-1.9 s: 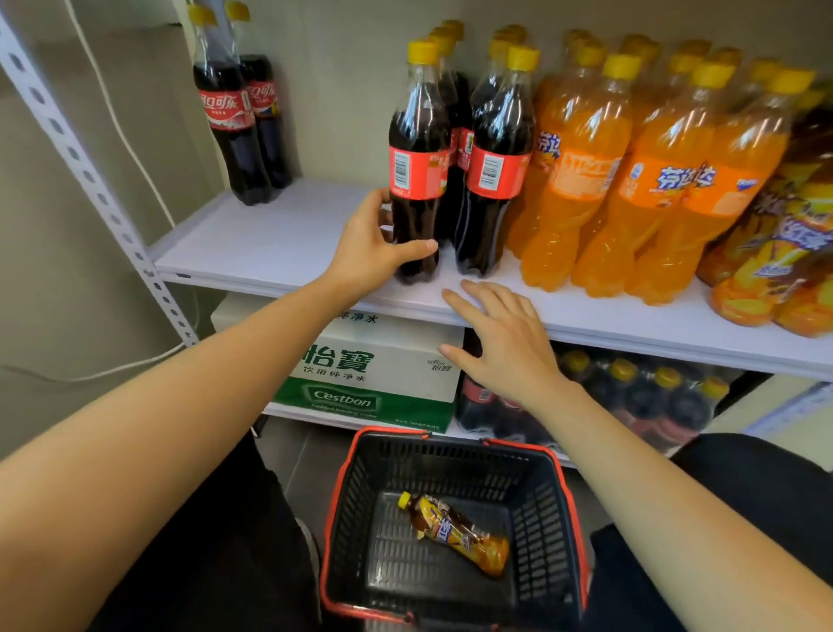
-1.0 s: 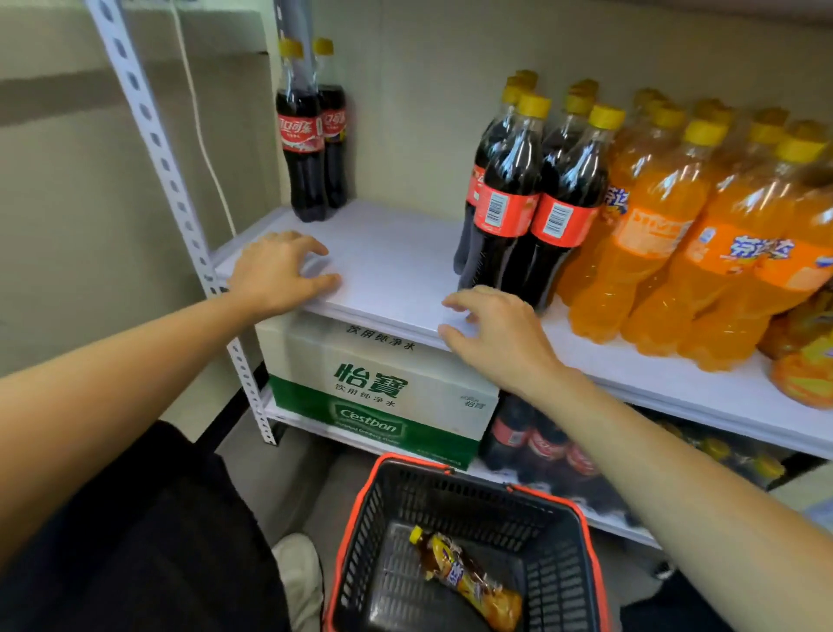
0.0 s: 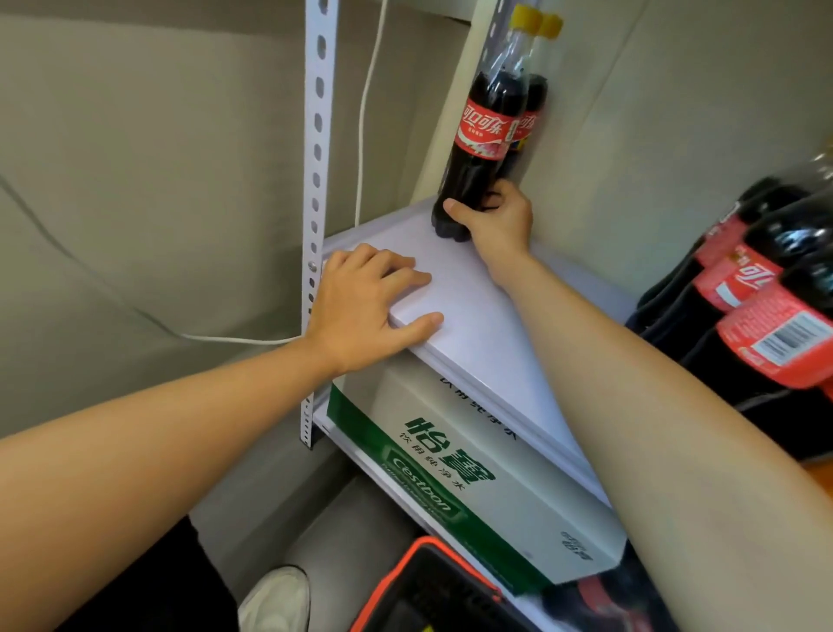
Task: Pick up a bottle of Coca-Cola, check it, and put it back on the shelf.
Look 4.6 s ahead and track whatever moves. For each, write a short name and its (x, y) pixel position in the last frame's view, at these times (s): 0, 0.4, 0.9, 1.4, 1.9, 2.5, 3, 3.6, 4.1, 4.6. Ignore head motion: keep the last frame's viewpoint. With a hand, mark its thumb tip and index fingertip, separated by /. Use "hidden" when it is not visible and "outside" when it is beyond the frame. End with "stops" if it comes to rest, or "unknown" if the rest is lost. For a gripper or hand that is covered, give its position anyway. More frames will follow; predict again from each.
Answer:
Coca-Cola bottle with red label and yellow cap: (484, 130) (545, 184) (700, 360) outside outside outside outside outside outside outside
left hand: (435, 310)/(423, 278) (432, 314)/(425, 277) (496, 331)/(508, 319) (754, 620)/(727, 513) (704, 593)/(717, 525) (656, 520)/(690, 529) (667, 512)/(679, 477) (585, 406)/(591, 371) (567, 403)/(577, 372) (564, 389)/(585, 389)
right hand: (446, 209)/(474, 194) (483, 261)/(520, 229) (563, 436)/(607, 385) outside outside outside outside outside outside outside/(733, 617)

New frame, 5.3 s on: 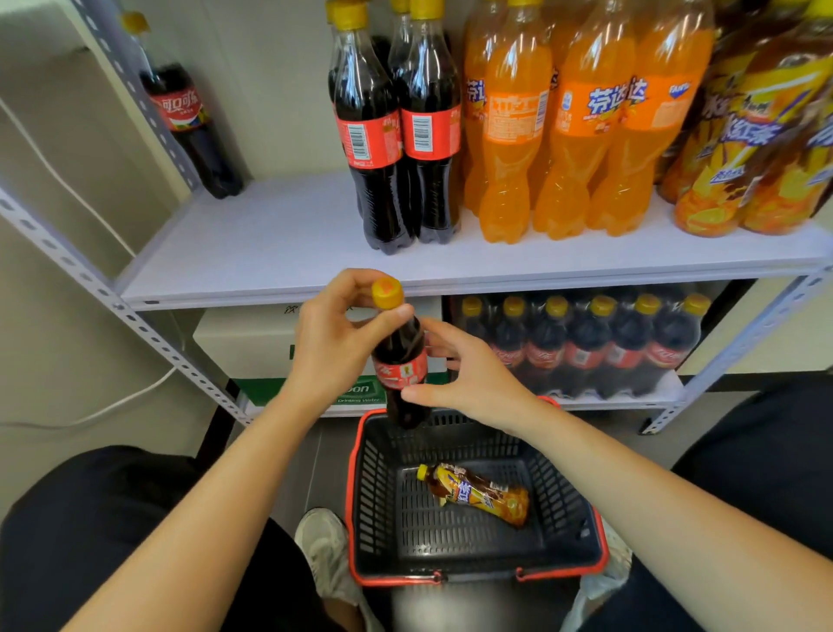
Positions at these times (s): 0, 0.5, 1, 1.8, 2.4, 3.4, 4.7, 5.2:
Coca-Cola bottle with red label and yellow cap: (401, 358) (423, 359) (416, 352) (485, 284) (552, 259) (544, 248) (249, 137) (315, 101)
left hand: (406, 306)/(393, 286) (411, 320)/(418, 312) (394, 293)/(400, 269) (451, 377)/(450, 319) (434, 313)/(448, 274) (464, 346)/(458, 287) (307, 213)/(275, 182) (348, 176)/(323, 148)
right hand: (400, 392)/(408, 322) (414, 389)/(420, 328) (412, 378)/(419, 319) (480, 277)/(489, 252) (519, 268)/(536, 227) (504, 278)/(549, 221) (353, 320)/(327, 268) (350, 322)/(333, 272)

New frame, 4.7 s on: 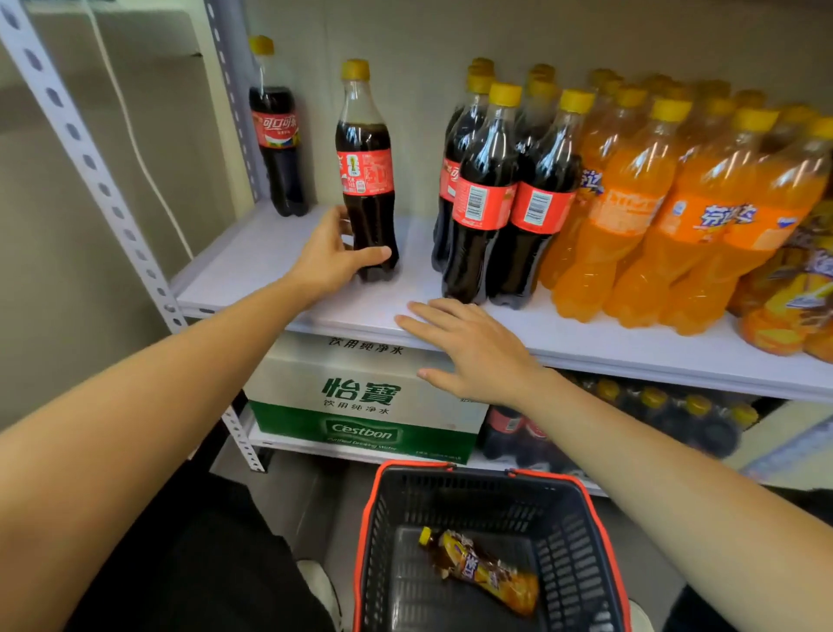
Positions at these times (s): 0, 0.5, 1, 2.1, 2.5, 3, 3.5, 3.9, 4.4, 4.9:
Coca-Cola bottle with red label and yellow cap: (366, 175) (417, 151) (423, 145) stops
Coca-Cola bottle with multicolour-striped red label: (276, 130) (276, 130) (276, 130) (306, 151) (343, 199) (474, 285) (481, 361) (479, 361) (483, 352) (487, 351)
left hand: (387, 253)/(359, 216) (422, 222)/(401, 192) (375, 213)/(371, 193) (328, 201)/(304, 177) (362, 263)/(340, 232) (485, 352)/(466, 316) (443, 323)/(438, 312) (438, 318)/(434, 298) (455, 331)/(411, 291) (449, 330)/(418, 291)
right hand: (416, 369)/(400, 311) (412, 370)/(402, 316) (407, 370)/(400, 309) (386, 334)/(395, 317) (393, 340)/(409, 288) (457, 402)/(483, 352) (501, 441)/(491, 399) (523, 427)/(532, 388) (536, 412)/(534, 368) (559, 393)/(537, 366)

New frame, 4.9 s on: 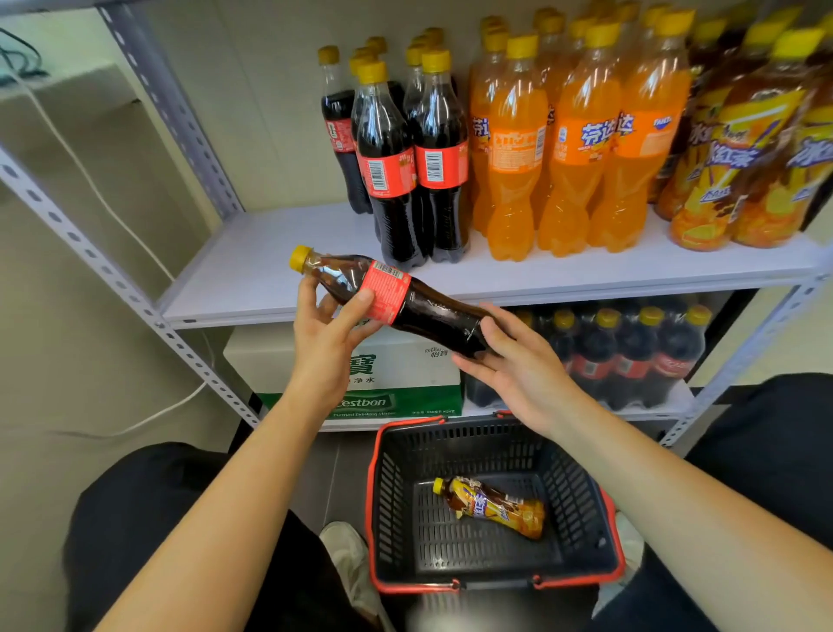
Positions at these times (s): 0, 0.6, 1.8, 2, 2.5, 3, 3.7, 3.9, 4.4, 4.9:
Coca-Cola bottle with multicolour-striped red label: (396, 301) (389, 309) (429, 365) (433, 370) (433, 368) (434, 388) (499, 305) (506, 295) stops
left hand: (369, 291)/(343, 264) (355, 284)/(333, 266) (396, 304)/(389, 280) (399, 311)/(401, 301) (380, 304)/(394, 291) (393, 311)/(391, 292) (464, 412)/(463, 326) (459, 380)/(449, 322) (459, 368)/(451, 297) (428, 343)/(445, 304)
right hand: (480, 326)/(469, 308) (475, 327)/(459, 313) (420, 405)/(431, 343) (427, 412)/(437, 350) (427, 405)/(435, 340) (425, 423)/(427, 362) (497, 311)/(488, 300) (502, 314)/(497, 291) (509, 305)/(501, 287) (502, 309)/(497, 293)

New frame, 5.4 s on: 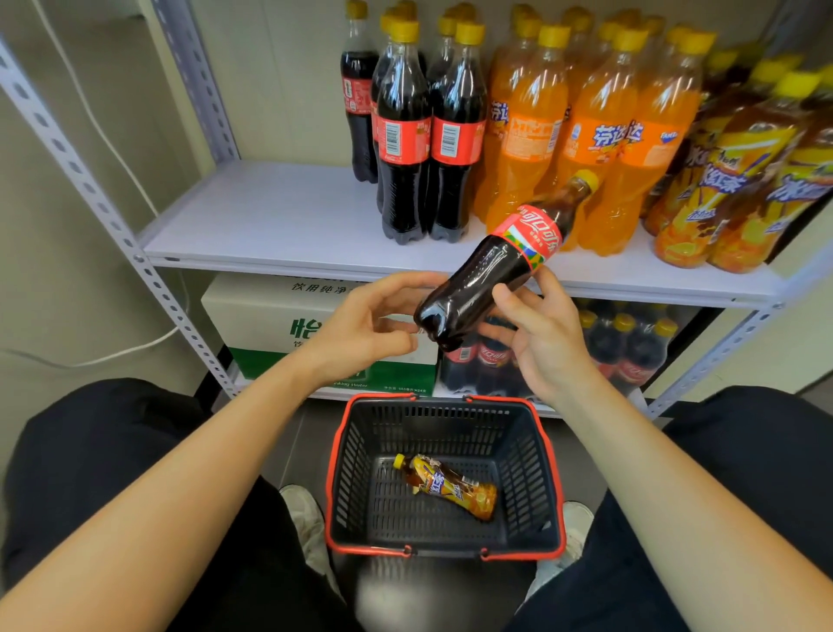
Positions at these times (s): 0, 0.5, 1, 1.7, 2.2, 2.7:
Coca-Cola bottle with multicolour-striped red label: (509, 258) (439, 254) (333, 155) (341, 115) (356, 112) (347, 99)
left hand: (414, 340)/(439, 284) (428, 334)/(424, 290) (352, 238)/(336, 206) (358, 184)/(334, 153) (360, 182)/(345, 157) (419, 202)/(388, 125)
right hand: (494, 287)/(502, 261) (463, 277)/(462, 240) (395, 297)/(391, 257) (384, 285)/(381, 256) (388, 281)/(386, 256) (448, 206)/(468, 156)

